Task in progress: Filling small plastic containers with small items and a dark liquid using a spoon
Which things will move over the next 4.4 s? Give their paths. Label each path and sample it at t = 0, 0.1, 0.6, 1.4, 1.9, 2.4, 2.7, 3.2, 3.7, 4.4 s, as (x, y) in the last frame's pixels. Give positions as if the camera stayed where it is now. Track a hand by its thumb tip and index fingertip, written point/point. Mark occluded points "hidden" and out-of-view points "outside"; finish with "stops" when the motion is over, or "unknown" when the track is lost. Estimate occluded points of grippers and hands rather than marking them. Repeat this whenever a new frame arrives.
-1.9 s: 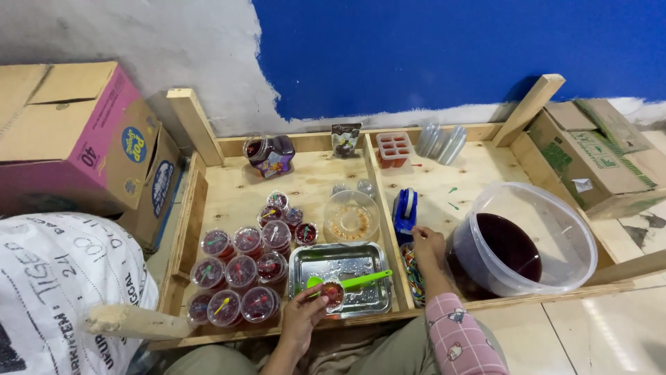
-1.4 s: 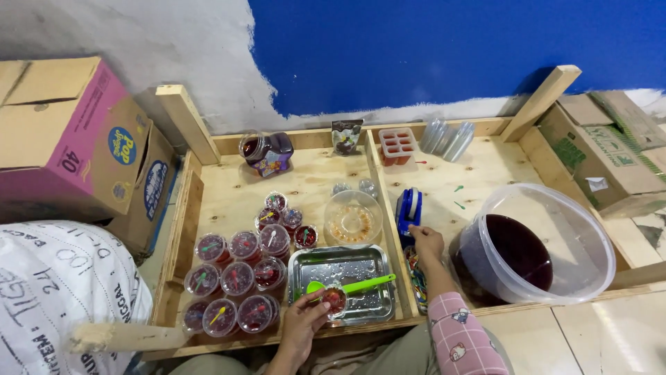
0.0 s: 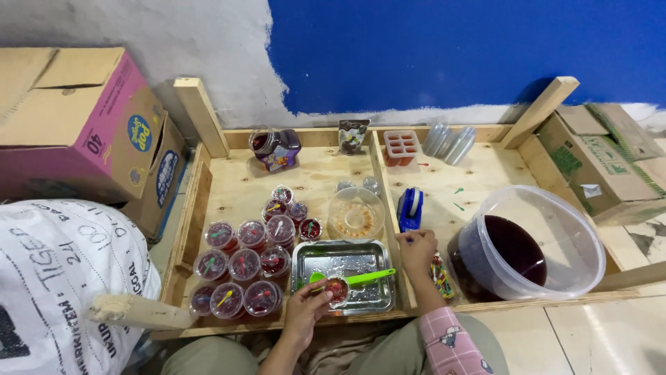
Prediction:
small lidded cup of red liquid: (335, 290) (335, 290) (335, 308) (338, 326) (340, 329) (340, 333) (340, 339) (344, 336) (329, 316) (313, 227)
left hand: (330, 295)/(327, 280) (330, 295)/(326, 280) (326, 304)/(324, 289) (329, 314)/(327, 294) (329, 317)/(328, 298) (329, 320)/(328, 300) (329, 323)/(329, 303) (334, 326)/(332, 306) (321, 310)/(322, 296) (311, 268)/(317, 251)
right hand: (398, 237)/(400, 240) (383, 241)/(385, 247) (338, 296)/(339, 294) (337, 312)/(338, 311) (337, 308)/(340, 303) (335, 313)/(338, 311) (332, 319)/(335, 313) (336, 317)/(333, 303) (332, 300)/(326, 290) (326, 226)/(324, 221)

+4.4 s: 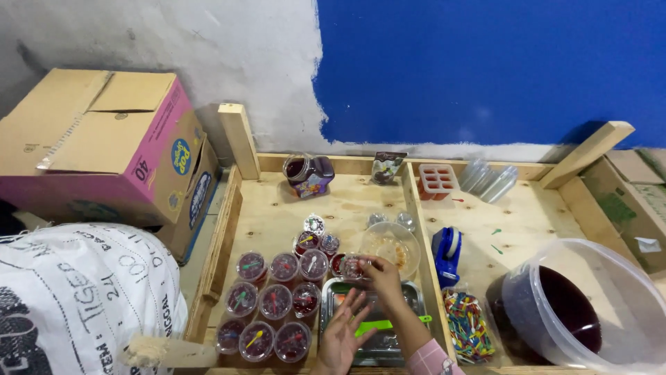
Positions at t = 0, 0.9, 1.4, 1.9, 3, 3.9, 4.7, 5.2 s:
small lidded cup of red liquid: (354, 268) (337, 226) (332, 223) stops
stack of small clear cups: (404, 220) (404, 220) (403, 218) (402, 216) (371, 296) (368, 344) (360, 346) (370, 335)
left hand: (349, 312)/(353, 290) (349, 308)/(363, 292) (347, 312)/(362, 294) (346, 308)/(361, 293) (363, 317)/(359, 298) (362, 358)/(362, 341) (355, 360)/(357, 352) (346, 356)/(347, 345)
right hand: (363, 264)/(360, 258) (349, 228)/(347, 217) (399, 209)/(402, 208) (408, 226)/(404, 209) (387, 295)/(380, 282) (378, 348)/(367, 317) (360, 374)/(358, 329) (367, 360)/(366, 321)

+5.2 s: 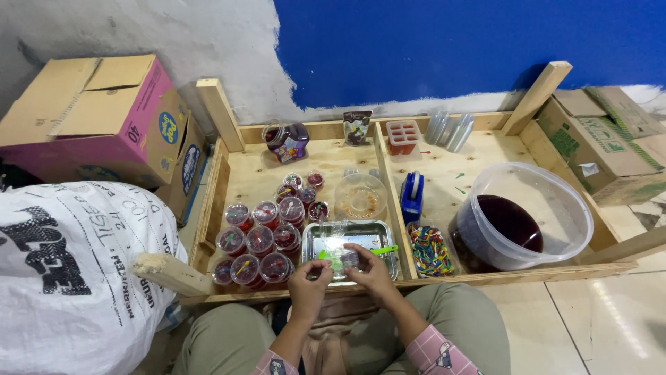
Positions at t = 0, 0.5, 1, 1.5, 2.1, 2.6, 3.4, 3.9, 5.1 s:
stack of small clear cups: (351, 259) (362, 244) (374, 195) (361, 153) stops
green plastic ladle: (361, 252) (361, 252) (361, 252) (361, 252) (348, 256) (365, 251) (544, 198) (521, 222) (521, 232)
left hand: (328, 271)/(329, 264) (310, 261)/(319, 260) (330, 262)/(334, 263) (331, 262)/(333, 263) (328, 266)/(332, 265) (327, 270)/(327, 273) (336, 271)/(336, 255) (330, 268)/(328, 264) (326, 270)/(334, 256)
right hand: (347, 274)/(345, 246) (356, 252)/(362, 237) (365, 200)/(377, 187) (366, 163)/(381, 142) (381, 257)/(379, 253) (387, 254)/(386, 250) (577, 210)/(563, 207) (507, 235)/(519, 236) (508, 238)/(509, 231)

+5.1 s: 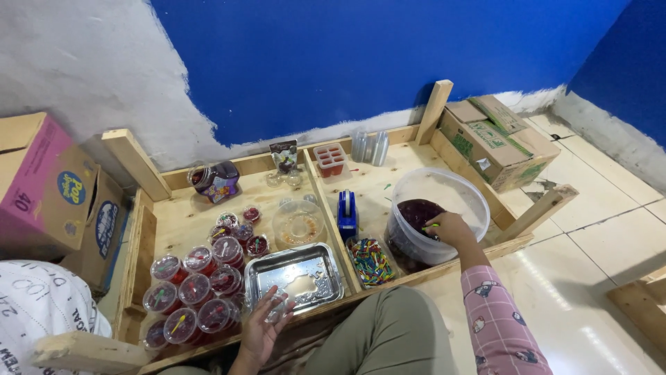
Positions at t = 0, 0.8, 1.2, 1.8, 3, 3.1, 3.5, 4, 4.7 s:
green plastic ladle: (434, 226) (437, 218) (432, 228) (446, 220) (306, 277) (299, 284) (286, 292) (272, 302) (400, 214)
left hand: (268, 303)/(275, 287) (255, 296)/(271, 284) (258, 298)/(271, 289) (258, 302)/(270, 287) (253, 300)/(263, 285) (252, 300)/(264, 284) (250, 300)/(264, 287) (251, 301)/(268, 290) (257, 301)/(269, 285)
right hand: (429, 233)/(429, 227) (432, 222)/(431, 221) (433, 215)/(434, 226) (485, 199)/(476, 208) (351, 239)/(342, 250) (342, 250)/(336, 258) (322, 278)/(320, 281) (306, 339)/(303, 329) (442, 221)/(439, 216)

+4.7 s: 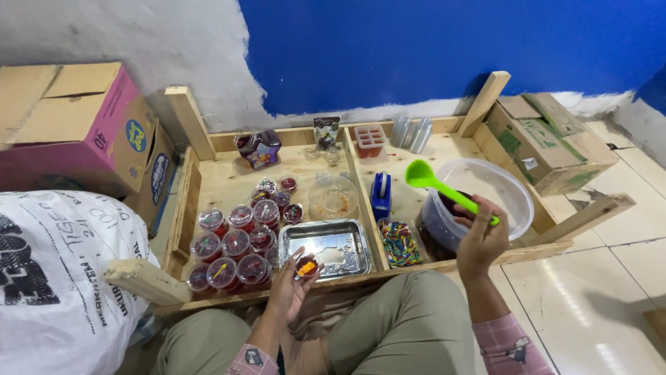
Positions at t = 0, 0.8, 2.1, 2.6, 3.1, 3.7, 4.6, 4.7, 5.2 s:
small clear cup with hinged lid: (306, 268) (306, 270) (308, 268) (308, 268) (307, 268) (309, 270) (317, 278) (320, 281) (323, 283)
green plastic ladle: (445, 191) (477, 216) (342, 249) (328, 253) (312, 261) (366, 232) (314, 259) stops
left hand: (291, 258)/(302, 247) (290, 260)/(303, 250) (293, 261)/(303, 255) (292, 262)/(303, 252) (294, 262)/(303, 254) (292, 258)/(306, 250) (304, 262)/(319, 264) (307, 266)/(319, 266) (302, 265)/(322, 272)
right hand: (484, 205)/(480, 201) (517, 206)/(504, 209) (386, 239)/(375, 243) (359, 271)/(357, 266) (335, 322)/(338, 312) (388, 230)/(381, 230) (341, 248)/(327, 264) (343, 245)/(323, 258) (342, 255)/(330, 263)

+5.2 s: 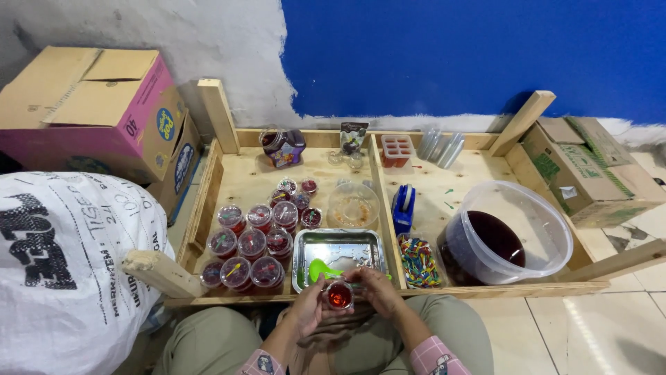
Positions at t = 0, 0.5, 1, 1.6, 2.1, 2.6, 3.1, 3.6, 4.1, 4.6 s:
small clear cup with hinged lid: (339, 296) (337, 289) (336, 288) (346, 280) (344, 283) (342, 285) (341, 285) (343, 288) (342, 289) (339, 284)
left hand: (321, 274)/(340, 284) (330, 284)/(338, 280) stops
right hand: (362, 269)/(349, 276) (343, 292)/(345, 269) (343, 288)/(340, 276) (349, 279)/(351, 263) (348, 280)/(346, 268) (349, 281)/(346, 270) (351, 273)/(348, 285) (349, 279)/(358, 289) (348, 280)/(356, 291) (348, 281)/(353, 287)

